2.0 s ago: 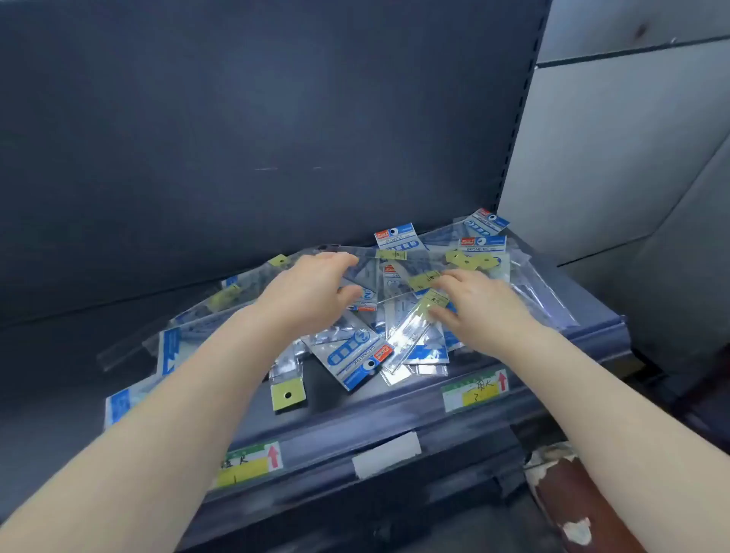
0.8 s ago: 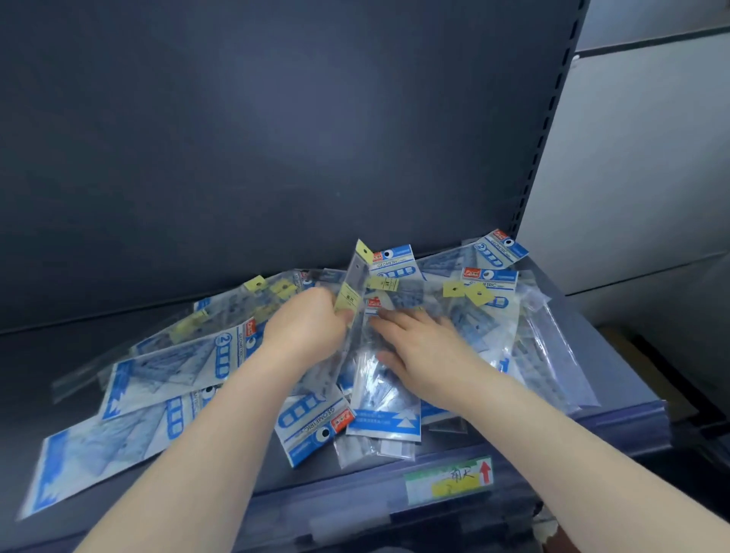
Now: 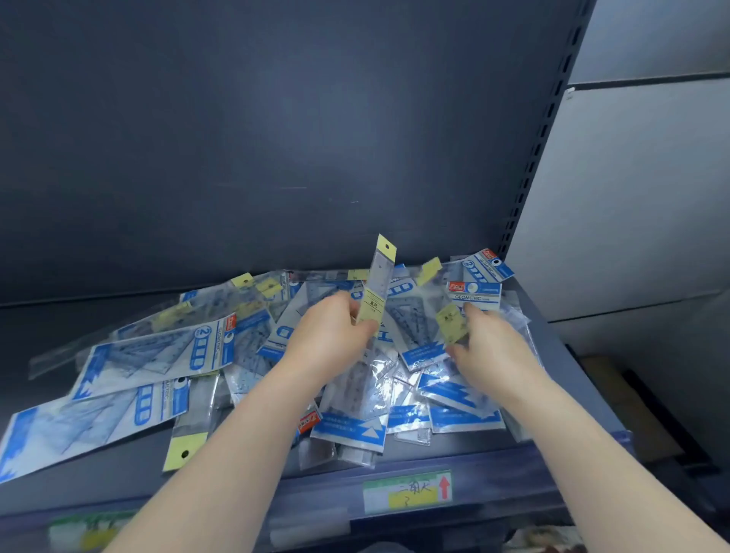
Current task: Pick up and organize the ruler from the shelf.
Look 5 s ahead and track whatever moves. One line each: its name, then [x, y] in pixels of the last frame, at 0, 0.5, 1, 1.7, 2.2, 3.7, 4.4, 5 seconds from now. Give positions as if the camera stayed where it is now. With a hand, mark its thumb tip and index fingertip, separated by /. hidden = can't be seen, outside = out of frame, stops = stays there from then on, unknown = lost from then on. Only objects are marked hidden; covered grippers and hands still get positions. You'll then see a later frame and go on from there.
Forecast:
bunch of clear rulers with yellow tags: [372, 302] [406, 311] [439, 304] [390, 289] outside outside outside hidden
blue and white set square pack: [156, 357] [156, 357] [156, 357] [156, 357] [156, 357] [156, 357] [156, 357] [214, 380]
left hand: [373, 316]/[361, 313] [411, 317]/[405, 322] [357, 295]/[354, 292] [326, 276]/[326, 278] outside outside outside [145, 381]/[169, 378]
right hand: [452, 342]/[461, 327] [415, 325]/[420, 313] [444, 315]/[438, 279] [390, 297]/[386, 277] outside/[10, 393] outside outside/[16, 397] [196, 377]/[201, 353]

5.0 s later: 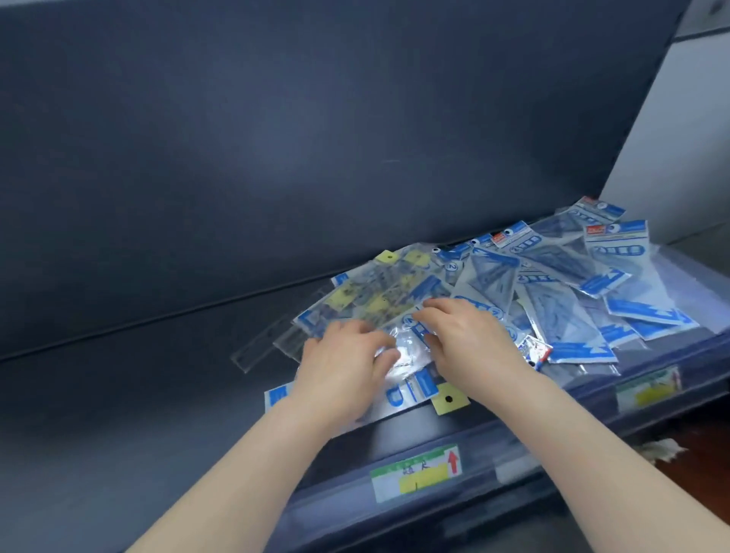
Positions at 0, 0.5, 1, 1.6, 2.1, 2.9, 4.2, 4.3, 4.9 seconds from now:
bunch of clear rulers with yellow tags: hidden hidden hidden hidden hidden [449, 247] [447, 304] [451, 305] [444, 289]
blue and white set square pack: [399, 348] [423, 349] [444, 333] [502, 300] [519, 305] hidden hidden hidden hidden
left hand: [392, 343]/[394, 341] [373, 297]/[357, 289] [375, 300]/[373, 283] [396, 325]/[388, 316] [361, 334]/[355, 320] [426, 264]/[416, 278] [404, 315]/[384, 307] [415, 337]/[387, 319] [316, 298]/[316, 303]
right hand: [429, 333]/[415, 315] [485, 333]/[468, 327] [463, 311]/[463, 296] [500, 309]/[489, 280] [442, 359]/[442, 328] [507, 259]/[509, 247] [458, 304]/[446, 275] [463, 305]/[451, 276] [448, 296]/[448, 280]

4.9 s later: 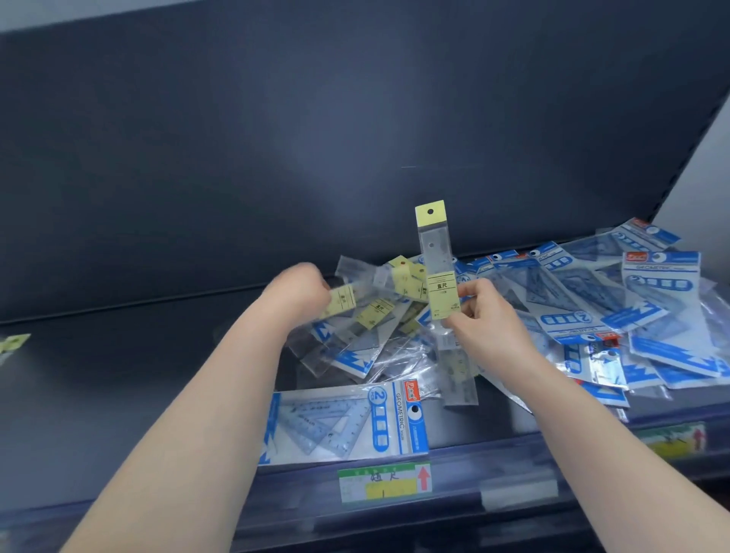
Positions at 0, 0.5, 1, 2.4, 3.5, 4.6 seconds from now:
bunch of clear rulers with yellow tags: [444, 302] [388, 299] [328, 305] [249, 317] outside hidden
left hand: [318, 295]/[320, 299] [261, 323]/[260, 323] [303, 315]/[302, 319] [237, 319]/[234, 331] [4, 399]/[2, 376] [372, 337]/[353, 319]
right hand: [446, 310]/[450, 294] [391, 301]/[392, 277] [333, 309]/[334, 294] [236, 336]/[211, 316] [24, 417]/[37, 400] [414, 336]/[409, 329]

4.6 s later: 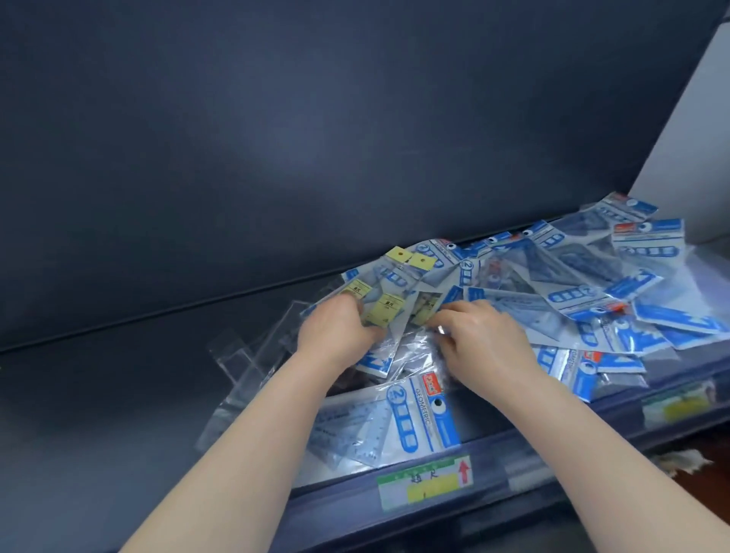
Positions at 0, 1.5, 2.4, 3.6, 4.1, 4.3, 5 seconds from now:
bunch of clear rulers with yellow tags: [379, 310] [514, 299] [561, 274] outside outside outside outside
left hand: [387, 332]/[363, 316] [382, 326]/[398, 304] [350, 296]/[356, 290] [25, 416]/[33, 391] outside [26, 431]/[7, 413] [377, 327]/[386, 304]
right hand: [434, 326]/[425, 319] [518, 292]/[515, 293] [533, 276]/[514, 276] [107, 399]/[118, 350] [40, 466]/[58, 428] [62, 451]/[67, 421] [420, 344]/[417, 329]

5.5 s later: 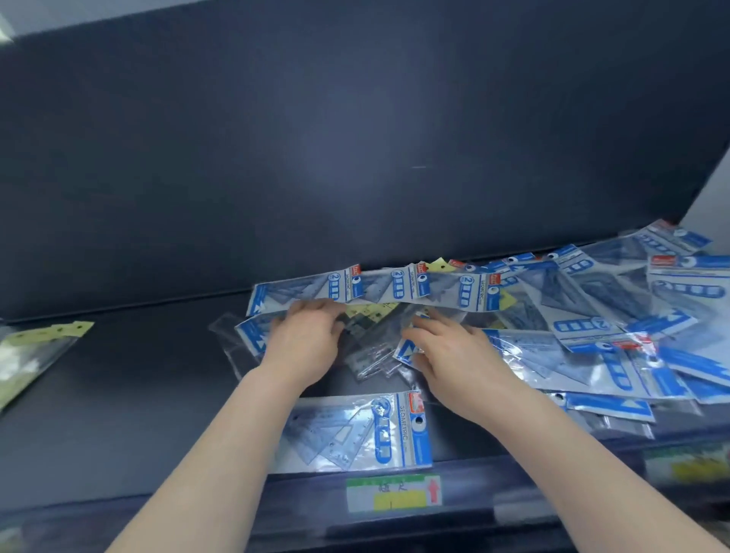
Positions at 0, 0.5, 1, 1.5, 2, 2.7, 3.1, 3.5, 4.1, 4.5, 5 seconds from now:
bunch of clear rulers with yellow tags: hidden hidden [364, 327] [326, 320] [439, 338] [462, 330] [557, 328] [567, 341] [528, 357] [491, 340] [455, 332]
left hand: [337, 321]/[346, 310] [368, 333]/[371, 326] [352, 345]/[334, 341] [306, 325]/[311, 335] [356, 348]/[335, 341] [423, 360]/[425, 358] [501, 333]/[486, 320] [431, 333]/[416, 332] [399, 331]/[378, 319] [355, 325]/[351, 307] [366, 325]/[351, 313]
right hand: [415, 349]/[399, 324] [433, 347]/[419, 334] [427, 341]/[417, 336] [367, 339]/[372, 350] [434, 326]/[431, 318] [459, 332]/[457, 311] [542, 320]/[540, 306] [546, 336]/[541, 311] [514, 353]/[494, 325] [484, 339]/[468, 313] [458, 333]/[446, 306]

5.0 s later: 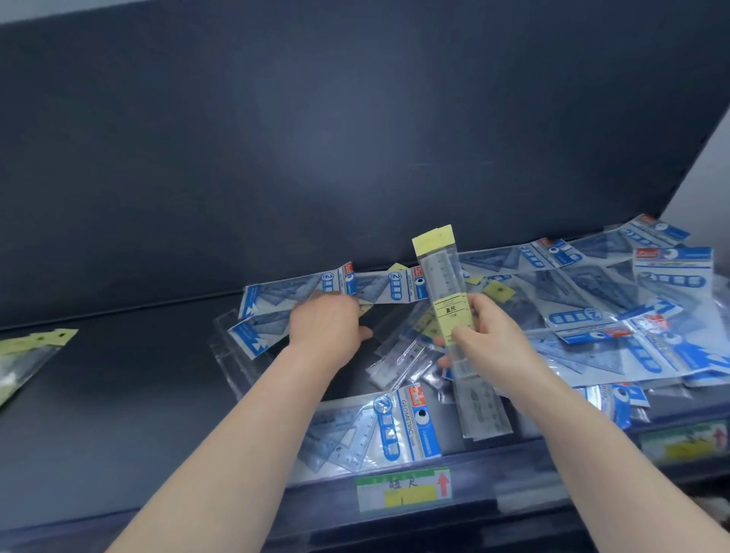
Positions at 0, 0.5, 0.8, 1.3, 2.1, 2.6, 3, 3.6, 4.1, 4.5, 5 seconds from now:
bunch of clear rulers with yellow tags: [459, 327] [431, 335] [460, 329] [488, 319] [402, 325] [53, 374] outside [63, 346] stops
clear ruler with yellow tag: hidden hidden hidden hidden hidden hidden hidden hidden [431, 322] [415, 318] [415, 320]
left hand: [367, 323]/[350, 311] [368, 334]/[348, 312] [374, 339]/[357, 315] [358, 332]/[351, 320] [311, 310]/[310, 324] [101, 376]/[114, 377] outside [224, 380]/[231, 350] [394, 349]/[375, 333] [392, 327]/[376, 336] [413, 336]/[390, 329]
right hand: [460, 328]/[448, 301] [450, 336]/[439, 309] [465, 329]/[452, 301] [469, 323]/[455, 294] [389, 318]/[381, 303] [141, 379]/[147, 352] [47, 430]/[60, 405] [239, 370]/[241, 356] [436, 354]/[430, 343] [452, 352]/[436, 338] [427, 367]/[420, 356]

